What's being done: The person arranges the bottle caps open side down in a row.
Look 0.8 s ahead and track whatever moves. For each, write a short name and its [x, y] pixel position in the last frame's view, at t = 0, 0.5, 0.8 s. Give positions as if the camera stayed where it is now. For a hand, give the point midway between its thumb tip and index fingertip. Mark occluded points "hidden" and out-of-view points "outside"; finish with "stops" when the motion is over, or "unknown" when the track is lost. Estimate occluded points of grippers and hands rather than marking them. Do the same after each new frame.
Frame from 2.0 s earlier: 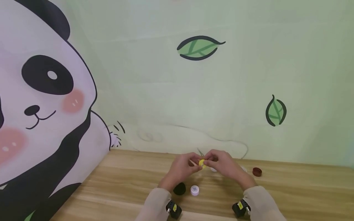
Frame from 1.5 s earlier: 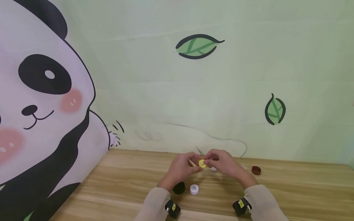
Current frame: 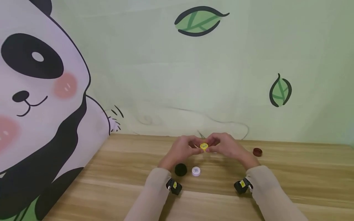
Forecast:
yellow bottle cap: [204, 146] [205, 147] [207, 153]
left hand: [200, 144] [200, 146] [203, 151]

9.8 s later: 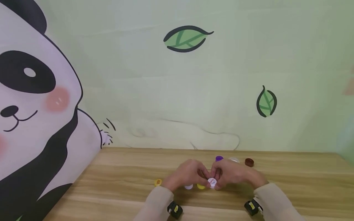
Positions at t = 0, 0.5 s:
left hand: [206, 177] [204, 168]

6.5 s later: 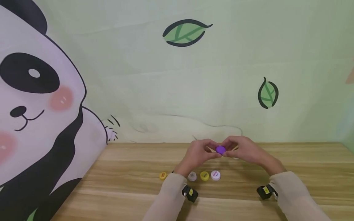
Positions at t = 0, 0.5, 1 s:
purple bottle cap: [221, 150] [224, 158] [227, 163]
left hand: [215, 148] [218, 156] [220, 162]
right hand: [216, 148] [219, 156] [221, 161]

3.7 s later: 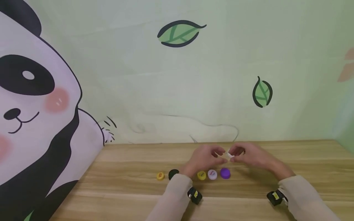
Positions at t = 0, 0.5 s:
right hand: [223, 154] [226, 147]

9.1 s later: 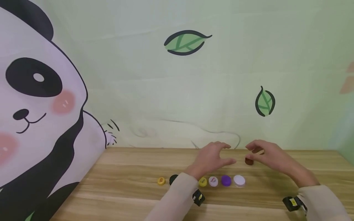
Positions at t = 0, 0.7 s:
left hand: [226, 150] [238, 146]

